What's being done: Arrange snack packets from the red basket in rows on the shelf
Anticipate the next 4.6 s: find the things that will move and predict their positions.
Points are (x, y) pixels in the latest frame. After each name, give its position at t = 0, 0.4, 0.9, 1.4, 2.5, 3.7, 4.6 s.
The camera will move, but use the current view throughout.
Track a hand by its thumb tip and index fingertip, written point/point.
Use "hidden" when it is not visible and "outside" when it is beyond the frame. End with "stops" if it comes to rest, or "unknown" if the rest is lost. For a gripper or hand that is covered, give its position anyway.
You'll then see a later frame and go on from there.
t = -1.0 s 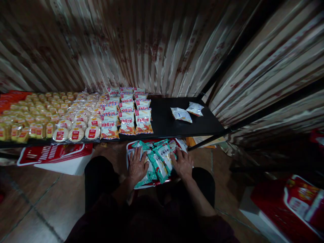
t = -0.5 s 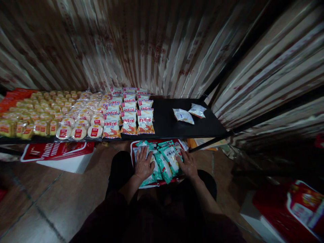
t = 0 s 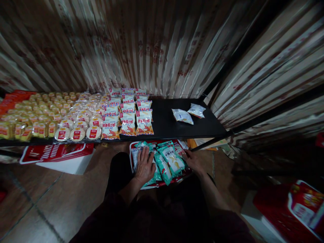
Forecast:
white and orange snack packet with striped edges: (179, 150) (182, 150) (188, 146) (164, 149) (149, 152) (151, 149) (148, 143)
bunch of teal snack packets: (154, 169) (172, 165) (171, 165) (150, 169) (144, 182) stops
left hand: (153, 164)/(154, 153) (172, 170)/(175, 158) (172, 169)/(174, 157) (148, 161)/(142, 149) (148, 150)/(146, 143) (149, 152)/(149, 144) (146, 141)/(147, 140)

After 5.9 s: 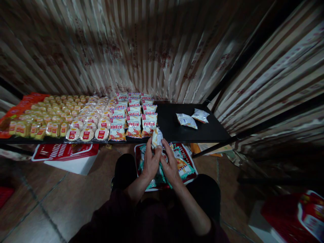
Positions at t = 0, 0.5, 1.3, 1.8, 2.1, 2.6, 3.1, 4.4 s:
white and orange snack packet with striped edges: (157, 140) (155, 143) (156, 144) (157, 143) (159, 143) (163, 141) (165, 140) (172, 123)
left hand: (160, 146)/(153, 137) (157, 145)/(153, 139) (155, 145)/(152, 138) (156, 145)/(152, 137) (156, 144)/(154, 135) (156, 146)/(157, 138) (161, 148)/(158, 139) (169, 131)/(165, 124)
right hand: (160, 154)/(162, 141) (164, 150)/(167, 139) (166, 147)/(165, 141) (167, 148)/(166, 142) (166, 147)/(166, 140) (161, 150)/(166, 139) (168, 147)/(171, 138) (175, 127)/(175, 124)

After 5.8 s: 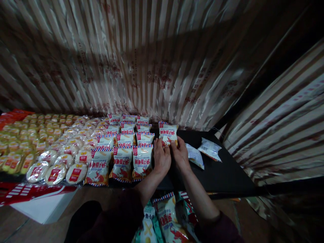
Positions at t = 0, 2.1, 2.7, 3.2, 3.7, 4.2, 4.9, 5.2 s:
white and orange snack packet with striped edges: (168, 135) (157, 126) stops
white and orange snack packet with striped edges: (171, 219) (171, 219) (171, 219) (171, 219) (171, 219) (171, 219) (171, 219) (166, 210)
right hand: (172, 140)/(174, 136) (160, 130)/(161, 127) (153, 137)/(151, 134) (157, 135)/(155, 131) (165, 142)/(161, 138) (168, 164)/(162, 158) (172, 211)/(174, 195) (168, 216)/(171, 198)

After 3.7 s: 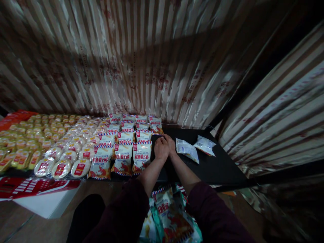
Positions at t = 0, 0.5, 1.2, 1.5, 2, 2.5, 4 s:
white and orange snack packet with striped edges: (173, 216) (173, 216) (173, 216) (164, 203) (165, 202) (166, 203) (158, 192)
left hand: (162, 139)/(163, 140) (164, 161)/(167, 158) (167, 224)/(161, 197) (166, 226)/(162, 199) (162, 226)/(162, 199) (160, 219)/(158, 197) (157, 213)/(155, 201)
right hand: (162, 139)/(160, 136) (166, 159)/(160, 154) (169, 201)/(171, 186) (165, 205)/(169, 189) (166, 208)/(171, 186) unknown

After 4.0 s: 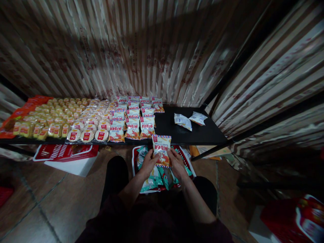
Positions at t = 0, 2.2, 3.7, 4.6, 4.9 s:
left hand: (161, 153)/(160, 150) (156, 149)/(157, 146) (155, 149)/(157, 143) (158, 145)/(162, 143) (159, 146)/(162, 141)
right hand: (167, 149)/(166, 149) (166, 153)/(162, 149) (171, 155)/(171, 147) (161, 157)/(168, 144) (163, 157)/(170, 144)

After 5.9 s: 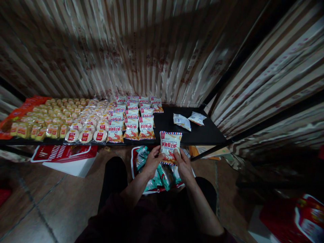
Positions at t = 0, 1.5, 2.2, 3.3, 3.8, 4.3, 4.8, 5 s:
white and orange snack packet with striped edges: (170, 148) (165, 122) (167, 116) (161, 109) stops
left hand: (166, 154)/(162, 147) (162, 129)/(161, 123) (162, 124)/(160, 117) (165, 120)/(162, 114) stops
right hand: (175, 150)/(172, 146) (169, 124)/(169, 122) (170, 120)/(170, 117) (166, 114)/(166, 113) (164, 113)/(164, 112) (164, 113)/(165, 111) stops

